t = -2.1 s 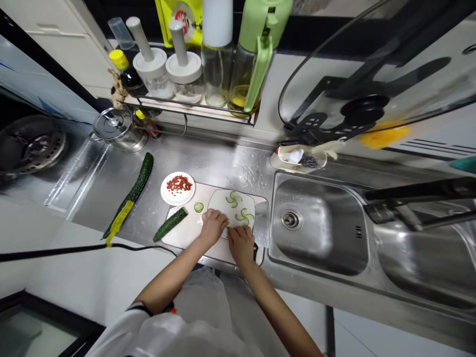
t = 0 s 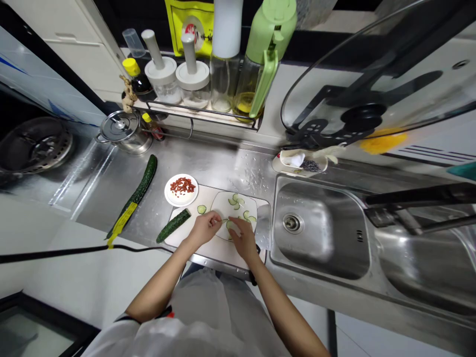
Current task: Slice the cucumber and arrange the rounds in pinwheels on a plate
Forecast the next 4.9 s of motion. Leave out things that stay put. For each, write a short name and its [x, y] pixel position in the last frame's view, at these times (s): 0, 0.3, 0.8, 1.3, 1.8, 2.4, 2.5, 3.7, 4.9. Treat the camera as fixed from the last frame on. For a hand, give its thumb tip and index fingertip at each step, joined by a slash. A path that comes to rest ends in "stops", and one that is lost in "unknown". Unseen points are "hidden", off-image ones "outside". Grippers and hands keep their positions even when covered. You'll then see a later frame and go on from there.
thin cucumber slice: [225, 220] [229, 223] [230, 227] [230, 224] [229, 228] [229, 229] [229, 229] [225, 231] [225, 231]
thin cucumber slice: hidden hidden hidden hidden hidden hidden hidden [203, 209] [216, 221]
left hand: [219, 222]/[220, 222] [229, 225]/[227, 224] [230, 219]/[231, 226] [226, 224]/[224, 223] [222, 229]/[225, 230] [223, 229]/[225, 231] [223, 229]/[225, 230] [200, 212]/[199, 208] [213, 221]/[215, 219]
right hand: [232, 228]/[229, 218] [233, 225]/[231, 225] [234, 230]/[232, 229] [237, 227]/[235, 227] [237, 228]/[236, 230] [236, 227]/[236, 229] [235, 227]/[236, 229] [240, 232]/[238, 234] [229, 229]/[226, 221]

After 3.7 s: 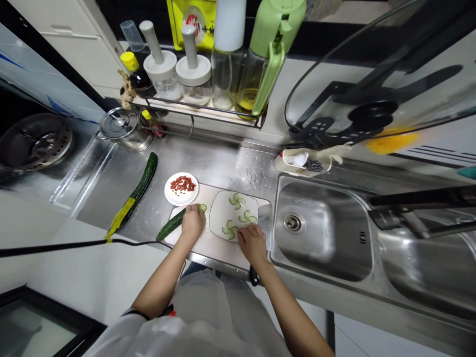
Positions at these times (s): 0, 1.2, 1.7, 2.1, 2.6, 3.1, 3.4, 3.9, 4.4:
thin cucumber slice: [203, 208] [216, 221] [223, 227] [225, 228] [222, 219] [218, 211] stops
left hand: [200, 211]/[200, 207] [213, 221]/[215, 219] [222, 219]/[223, 228] [225, 224]/[227, 224] [220, 219]/[219, 217] [213, 212]/[215, 211] [212, 211]/[215, 206] stops
right hand: [240, 232]/[239, 234] [230, 229]/[227, 221] [228, 227]/[227, 228] [228, 228]/[227, 229] [230, 220]/[228, 223] [226, 211]/[224, 213] [226, 209]/[226, 210] [228, 211]/[226, 211] [227, 218]/[224, 212]

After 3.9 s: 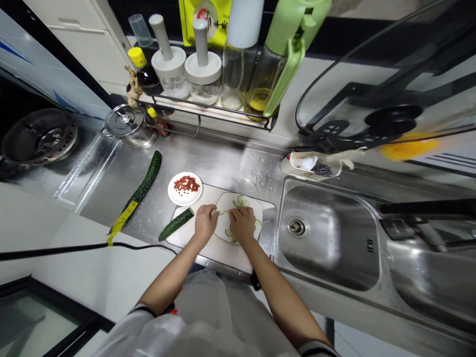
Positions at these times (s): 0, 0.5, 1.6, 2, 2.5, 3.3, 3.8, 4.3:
thin cucumber slice: hidden hidden [208, 210] [209, 211] [222, 221] [225, 222] [223, 216] [223, 213]
left hand: [216, 212]/[217, 207] [216, 212]/[217, 208] [205, 210]/[205, 207] [207, 213]/[209, 211] [221, 222]/[221, 221] [225, 220]/[222, 218] [221, 212]/[221, 213] [223, 208]/[225, 207]
right hand: [231, 213]/[230, 212] [231, 220]/[227, 214] [233, 230]/[229, 226] [231, 228]/[227, 225] [225, 223]/[223, 222] [229, 225]/[227, 226] [228, 223]/[224, 222] [227, 217]/[224, 217]

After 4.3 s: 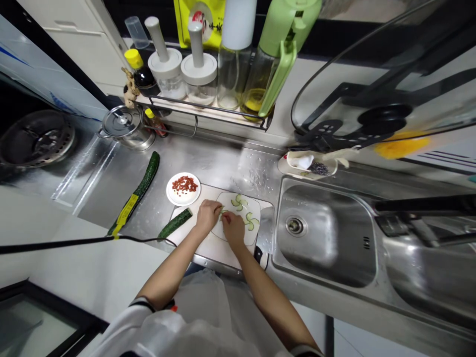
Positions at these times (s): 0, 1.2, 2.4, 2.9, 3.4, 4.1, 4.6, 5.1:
small red chili piece: hidden hidden [176, 193] [215, 211] [222, 214] stops
left hand: [221, 208]/[224, 207] [219, 207]/[222, 206] [177, 195]/[176, 196] [213, 213]/[214, 212] [221, 216]/[222, 215] [221, 216]/[222, 216] [220, 216]/[221, 216] [205, 208]/[206, 208]
right hand: [225, 216]/[223, 216] [227, 219]/[225, 218] [229, 227]/[225, 226] [233, 225]/[230, 224] [229, 221]/[226, 219] stops

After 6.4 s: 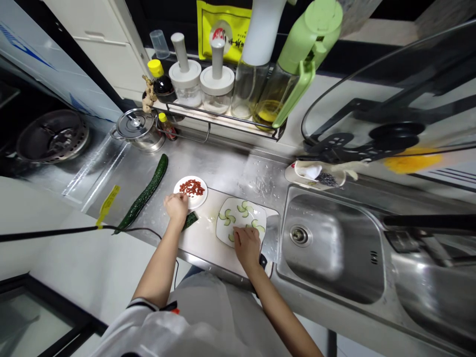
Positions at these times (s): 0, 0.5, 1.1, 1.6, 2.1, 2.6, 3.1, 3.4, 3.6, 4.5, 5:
small red chili piece: [184, 195] [236, 208] [246, 210] stops
small red chili piece: hidden hidden hidden hidden hidden hidden hidden [193, 192] [193, 192] [255, 230] [257, 230]
left hand: [184, 196]/[183, 196] [234, 210]/[234, 211] [246, 211]/[244, 213] [245, 211]/[244, 213] [244, 212]/[245, 213] [238, 209]/[239, 209] [195, 196]/[195, 196] [198, 194]/[198, 195] [197, 194]/[198, 195] [254, 231]/[252, 232] [256, 231]/[255, 232]
right hand: [237, 232]/[234, 229] [248, 227]/[245, 222] [251, 219]/[248, 211] [250, 219]/[247, 210] [251, 220]/[249, 213] [251, 223]/[249, 215] [248, 225]/[246, 219] [248, 226]/[245, 220] [248, 227]/[245, 221] [263, 239]/[260, 233] [262, 236]/[258, 229]

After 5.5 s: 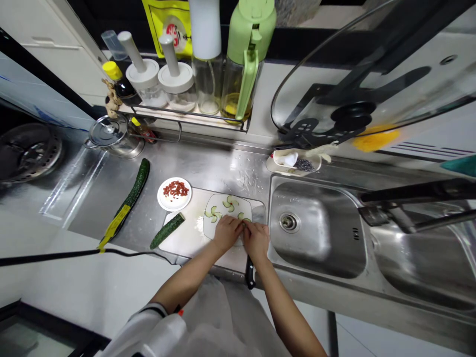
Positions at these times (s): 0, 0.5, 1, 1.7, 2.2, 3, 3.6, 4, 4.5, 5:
small red chili piece: hidden hidden hidden hidden [181, 195] [221, 230] [225, 234] stops
left hand: [242, 225]/[242, 223] [243, 224]/[242, 223] [238, 222]/[238, 224] [182, 199]/[184, 197] [184, 197]/[186, 196] [220, 230]/[222, 233] [222, 233]/[224, 236] [223, 233]/[224, 236] [223, 232]/[224, 236] [219, 231]/[222, 234]
right hand: [247, 227]/[244, 221] [248, 226]/[244, 221] [248, 226]/[244, 220] [244, 225]/[241, 220] [243, 227]/[239, 222] [237, 235]/[234, 231] [232, 240]/[227, 234] [231, 239]/[227, 234] [231, 238]/[227, 234] [234, 239]/[231, 234]

